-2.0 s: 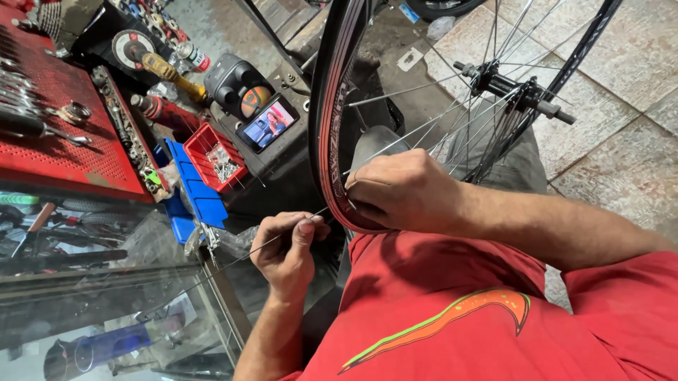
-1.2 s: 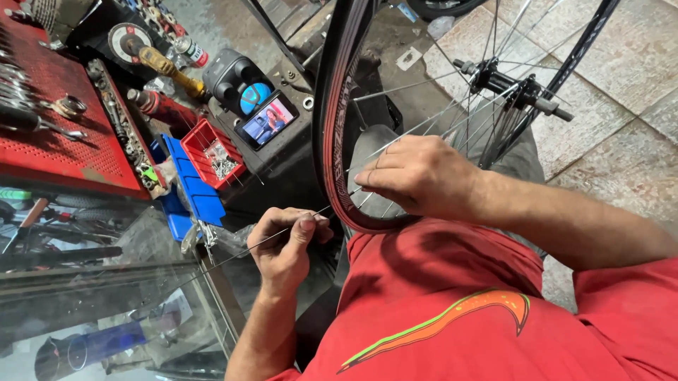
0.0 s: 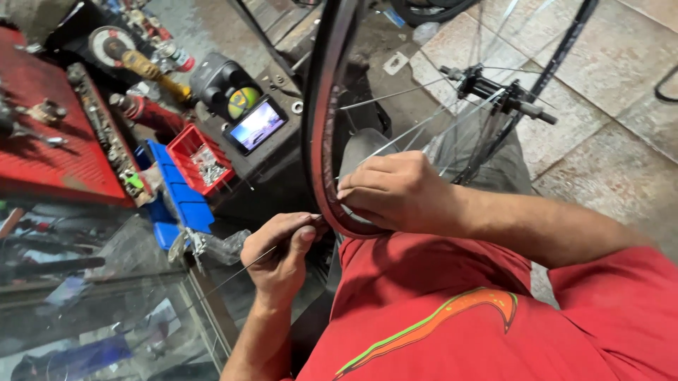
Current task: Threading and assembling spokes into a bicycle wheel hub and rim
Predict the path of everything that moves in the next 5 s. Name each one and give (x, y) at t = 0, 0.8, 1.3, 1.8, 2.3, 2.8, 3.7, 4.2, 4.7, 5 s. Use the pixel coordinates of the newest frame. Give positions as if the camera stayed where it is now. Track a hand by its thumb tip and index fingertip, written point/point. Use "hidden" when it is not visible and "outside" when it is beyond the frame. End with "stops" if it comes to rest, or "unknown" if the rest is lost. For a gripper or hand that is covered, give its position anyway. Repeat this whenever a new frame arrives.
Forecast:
black spoked bicycle wheel: (487, 90) (508, 92) (499, 90) (494, 86) (512, 76) (536, 84) (585, 74) stops
long loose metal spoke: (228, 279) (235, 270) (212, 267) (248, 229) (287, 188) (185, 239) hidden hidden (234, 35) (265, 53)
left hand: (313, 228)/(312, 218) (313, 233)/(312, 224) (315, 229)/(308, 216) (336, 222)/(335, 209) (351, 209)/(335, 177) (349, 182)/(324, 177) (369, 124)/(347, 103) (382, 107)/(359, 85) (368, 79)/(353, 54) (369, 76)/(354, 61)
right hand: (347, 207)/(345, 201) (355, 216)/(350, 201) (355, 210)/(350, 200) (347, 204)/(345, 199) (354, 186)/(353, 182) (360, 153)/(358, 147) (427, 99)/(412, 89) (423, 85)/(413, 69) (411, 65)/(402, 50) (409, 69)/(400, 50)

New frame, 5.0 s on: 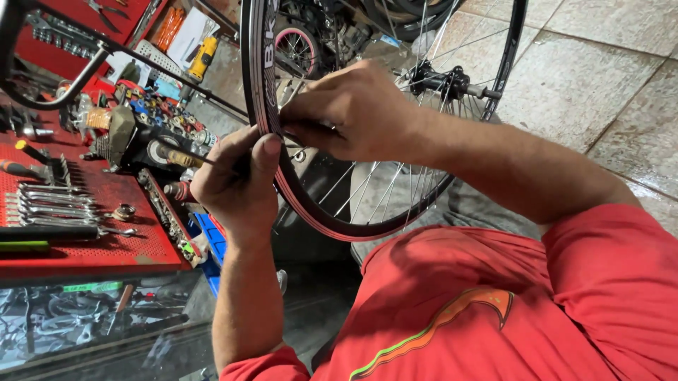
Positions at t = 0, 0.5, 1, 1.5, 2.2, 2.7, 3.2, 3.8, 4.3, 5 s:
black spoked bicycle wheel: (438, 81) (442, 79) (443, 78) (446, 83) (449, 87) (448, 85) (433, 130) (410, 108) (425, 92) (418, 133)
long loose metal spoke: (185, 152) (195, 186) (188, 164) (191, 186) (192, 197) (181, 221) (185, 228) (157, 158) (184, 158) (196, 260)
left hand: (271, 140)/(257, 133) (269, 144)/(259, 138) (273, 143)/(258, 140) (282, 150)/(259, 158) (271, 163)/(249, 165) (271, 165)/(250, 162) (274, 165)/(254, 160) (259, 150)/(242, 143) (265, 150)/(247, 142) (265, 212)/(245, 196)
right hand: (285, 131)/(278, 119) (294, 132)/(281, 119) (302, 124)/(293, 115) (305, 132)/(299, 127) (304, 65)/(292, 43) (305, 62)/(299, 42) (338, 99)/(327, 82) (388, 83)/(372, 76) (410, 82)/(393, 72) (425, 127)/(422, 128)

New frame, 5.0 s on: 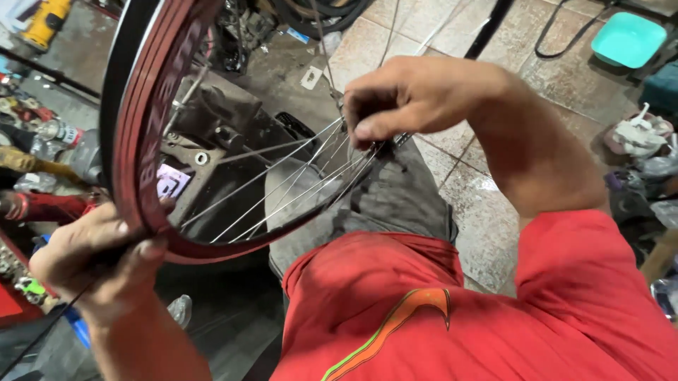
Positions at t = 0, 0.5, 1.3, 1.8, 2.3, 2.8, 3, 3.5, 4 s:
black spoked bicycle wheel: (355, 143) (377, 159) (391, 157) (395, 158) (361, 179) (348, 185) (340, 186) (339, 175) (328, 152)
long loose metal spoke: (48, 328) hidden hidden hidden hidden hidden hidden hidden (85, 279)
left hand: (163, 241)/(131, 222) (172, 321)/(175, 301) (227, 326)/(254, 296) (257, 335)/(288, 310) (250, 349)/(298, 336) (255, 358)/(298, 359) (251, 354)/(292, 353) (252, 343)/(285, 331) (184, 257)/(173, 242)
right hand: (362, 138)/(357, 137) (390, 185)/(378, 176) (418, 197)/(403, 188) (430, 201)/(420, 194) (444, 227)/(434, 216) (429, 239)/(423, 233) (422, 237)/(413, 231) (412, 218)/(414, 212) (345, 151)/(333, 141)

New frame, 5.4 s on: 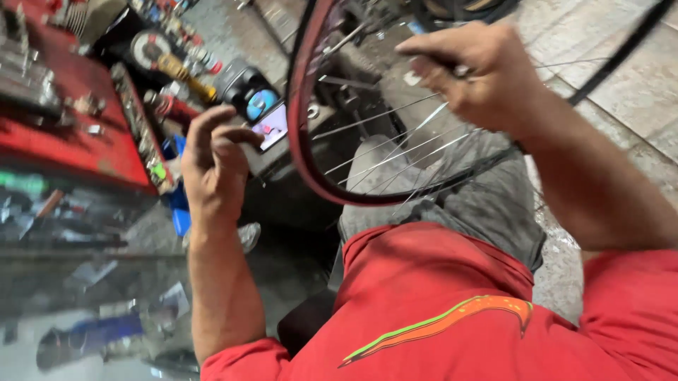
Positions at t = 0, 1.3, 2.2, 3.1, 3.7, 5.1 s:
black spoked bicycle wheel: (434, 95) (400, 107) (412, 103) (421, 105) (416, 104) (440, 153)
left hand: (220, 142)/(232, 115) (249, 159)/(253, 149) (253, 179)/(251, 181) (260, 170)/(248, 174) (250, 162)/(238, 163) (244, 69)/(233, 62)
right hand: (413, 65)/(403, 49) (380, 87)/(373, 78) (388, 83)/(380, 74) (387, 79)/(381, 65) (386, 81)/(381, 64) (374, 108)/(364, 98)

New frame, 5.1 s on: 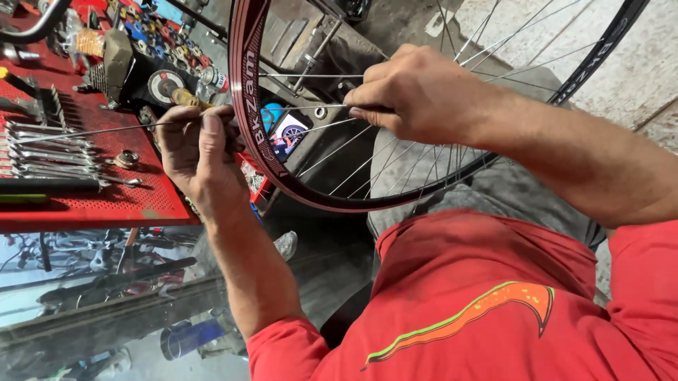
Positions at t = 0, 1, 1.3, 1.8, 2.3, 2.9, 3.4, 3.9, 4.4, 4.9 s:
black spoked bicycle wheel: (440, 148) (433, 152) (433, 150) (436, 151) (468, 96) (458, 118) (470, 116) (474, 116) (461, 134) (450, 128)
long loose metal spoke: (117, 129) (114, 134) (118, 134) (118, 135) (113, 132) (148, 164) (108, 174) (113, 171) (115, 204) (106, 186)
left hand: (209, 119)/(198, 114) (200, 129)/(187, 120) (200, 129)/(189, 123) (199, 128)/(187, 122) (200, 128)/(190, 122) (198, 161)/(196, 144) (210, 157)/(197, 137) (217, 154)/(192, 135) (214, 173)/(205, 150) (223, 168)/(198, 147)
right hand: (355, 116)/(344, 105) (355, 122)/(346, 113) (354, 122)/(345, 112) (356, 121)/(347, 112) (338, 129)/(342, 106) (271, 157)/(264, 148) (280, 154)/(271, 136) (282, 161)/(275, 152) (277, 177)/(274, 179) (279, 176)/(272, 172)

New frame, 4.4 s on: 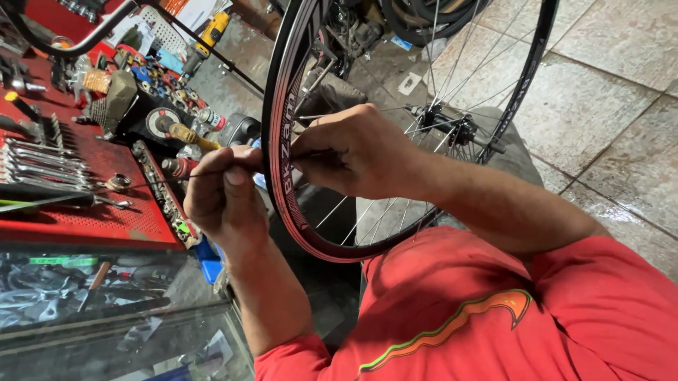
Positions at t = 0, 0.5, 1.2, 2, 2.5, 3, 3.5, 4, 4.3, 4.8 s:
black spoked bicycle wheel: (445, 123) (435, 122) (431, 126) (425, 123) (425, 123) (424, 126) (420, 125) (430, 118) (449, 114) (467, 107)
long loose metal spoke: (143, 185) (138, 168) (123, 191) (121, 183) (127, 188) (125, 195) (145, 182) (199, 206) (210, 201) (228, 192)
left hand: (234, 165)/(226, 147) (243, 161)/(221, 143) (240, 168)/(221, 151) (239, 158)/(244, 165) (234, 168)/(243, 165) (233, 173)/(243, 164) (213, 150)/(227, 171) (244, 210)/(254, 188) (248, 212)/(265, 193) (239, 203)/(286, 188)
right hand: (295, 160)/(293, 162) (295, 165)/(290, 160) (300, 161)/(294, 158) (295, 161)/(287, 160) (294, 161)/(287, 159) (282, 164)/(285, 166) (286, 159)/(282, 160) (293, 132)/(297, 124) (305, 131)/(306, 120) (329, 199)/(314, 180)

